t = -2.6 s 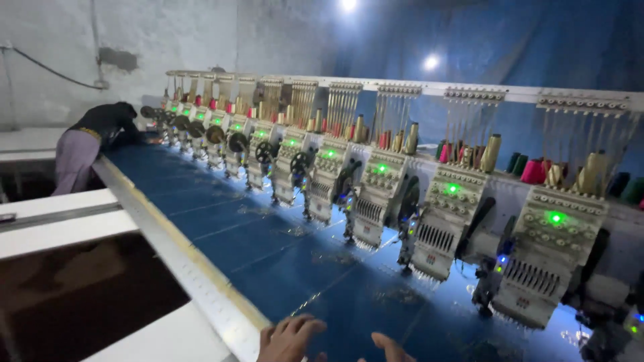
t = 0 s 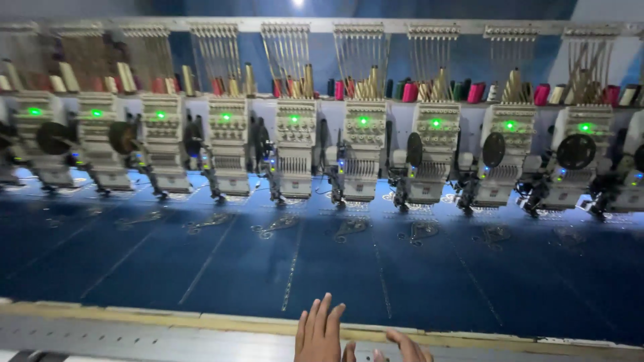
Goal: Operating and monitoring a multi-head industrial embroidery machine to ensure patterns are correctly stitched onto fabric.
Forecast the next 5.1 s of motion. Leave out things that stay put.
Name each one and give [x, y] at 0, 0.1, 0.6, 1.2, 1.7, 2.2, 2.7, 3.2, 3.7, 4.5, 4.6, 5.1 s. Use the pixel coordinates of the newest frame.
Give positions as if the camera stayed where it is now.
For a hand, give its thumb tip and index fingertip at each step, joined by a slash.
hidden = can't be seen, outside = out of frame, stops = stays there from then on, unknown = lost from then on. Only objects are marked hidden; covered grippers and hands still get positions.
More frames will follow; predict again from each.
left hand: [352, 341]/[344, 308] [350, 313]/[343, 285] [359, 259]/[351, 242] [427, 226]/[415, 214] [412, 210]/[411, 208] [415, 211]/[415, 210] [418, 210]/[422, 209] [419, 209]/[419, 209] [419, 209]/[418, 211] [410, 221]/[400, 214] [400, 223]/[390, 212] [382, 219]/[369, 214]
right hand: [374, 347]/[382, 329] [372, 316]/[381, 305] [375, 242]/[377, 244] [427, 219]/[432, 213] [427, 213]/[429, 209] [428, 213]/[429, 209] [428, 213]/[430, 208] [434, 208]/[433, 206] [434, 208]/[431, 208] [427, 216]/[426, 213] [419, 217]/[420, 213] [398, 221]/[393, 222]

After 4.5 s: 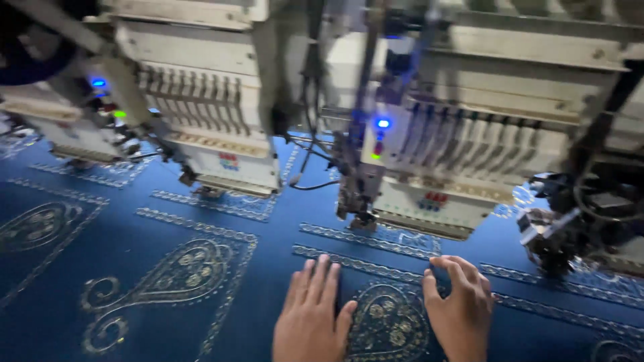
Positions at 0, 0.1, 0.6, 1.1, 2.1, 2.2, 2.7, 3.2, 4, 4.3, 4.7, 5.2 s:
left hand: [355, 301]/[335, 264] [321, 300]/[291, 259] [263, 277]/[230, 249] [403, 248]/[386, 243] [394, 255]/[408, 246] [391, 251]/[408, 246] [290, 261]/[294, 249] [255, 253]/[251, 256] [259, 249]/[254, 261] [255, 247]/[248, 258] [250, 252]/[247, 255] [119, 243]/[114, 258]
right hand: [429, 276]/[433, 262] [400, 276]/[412, 260] [290, 316]/[285, 304] [428, 270]/[422, 266] [430, 270]/[422, 267] [428, 270]/[422, 266] [410, 269]/[407, 265] [283, 264]/[280, 257] [275, 256]/[275, 255] [275, 256]/[276, 255] [274, 258]/[273, 254] [223, 261]/[245, 243]

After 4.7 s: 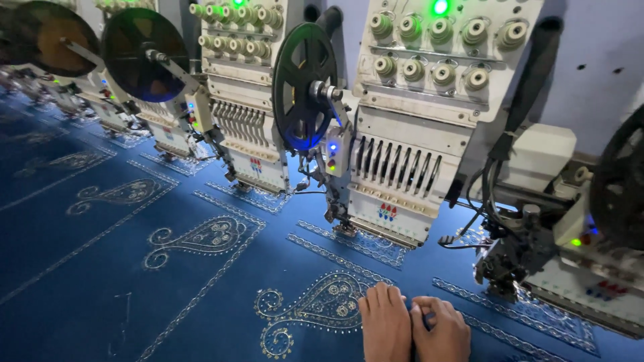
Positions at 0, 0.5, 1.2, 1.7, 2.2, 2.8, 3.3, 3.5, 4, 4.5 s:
left hand: [400, 297]/[396, 299] [299, 266]/[289, 276] [261, 227]/[257, 225] [265, 228]/[256, 223] [260, 225]/[252, 223] [141, 226]/[151, 226] [153, 234]/[152, 232] [150, 219]/[152, 226] [149, 240]/[149, 240] [152, 221]/[154, 226]
right hand: [417, 308]/[414, 303] [374, 300]/[389, 286] [270, 244]/[286, 229] [265, 224]/[275, 210] [262, 221]/[274, 210] [179, 239]/[199, 224] stops

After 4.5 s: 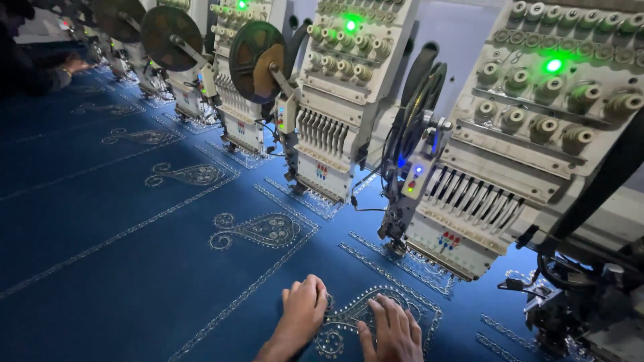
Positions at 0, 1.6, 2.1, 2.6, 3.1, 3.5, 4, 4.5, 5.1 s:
left hand: [323, 290]/[323, 295] outside outside outside outside outside outside outside outside
right hand: [360, 321]/[369, 301] [350, 343]/[367, 312] outside/[359, 346] outside outside outside outside outside outside

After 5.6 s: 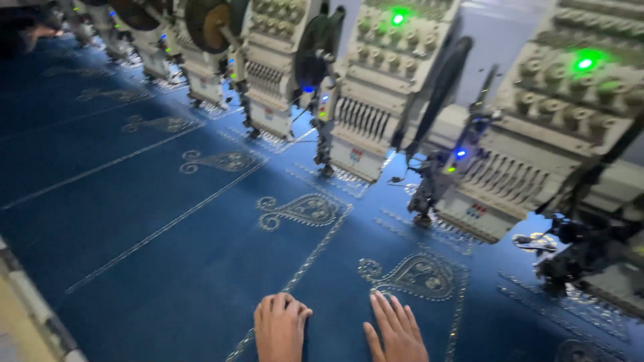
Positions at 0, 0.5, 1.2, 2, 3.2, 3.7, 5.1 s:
left hand: [309, 313]/[301, 314] [359, 253]/[366, 252] [420, 284]/[426, 283] [446, 280]/[446, 276] [462, 284]/[448, 283] [438, 269]/[435, 276] [437, 272]/[430, 272]
right hand: [365, 322]/[371, 295] [400, 327]/[409, 303] [406, 339]/[412, 310] [467, 301]/[474, 284] [474, 298]/[477, 286] [468, 298]/[474, 287] [467, 302]/[476, 287]

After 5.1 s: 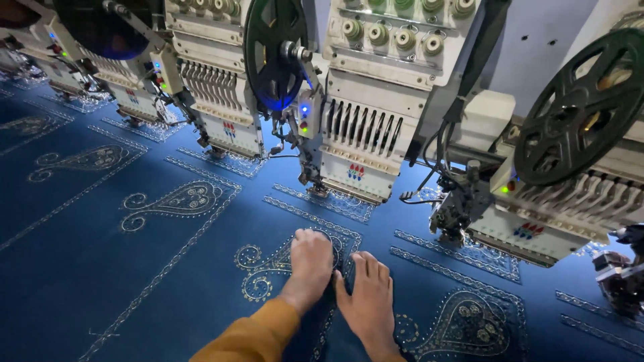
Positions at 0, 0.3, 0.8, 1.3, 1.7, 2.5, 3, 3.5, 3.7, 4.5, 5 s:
left hand: [320, 245]/[315, 246] [312, 231]/[307, 246] [321, 252]/[322, 254] [319, 234]/[318, 245] [307, 251]/[307, 264] [325, 230]/[319, 237] [308, 244]/[317, 253] [318, 246]/[324, 247] [320, 253]/[322, 246] [246, 277]/[249, 275] [237, 272]/[241, 274]
right hand: [337, 275]/[351, 256] [336, 274]/[351, 255] [335, 277]/[350, 255] [336, 277]/[351, 257] [335, 277]/[351, 256] [336, 275]/[351, 255] [335, 276]/[352, 256] [333, 277]/[350, 256] [334, 277]/[350, 256] [301, 262]/[301, 254] [297, 253]/[304, 258]

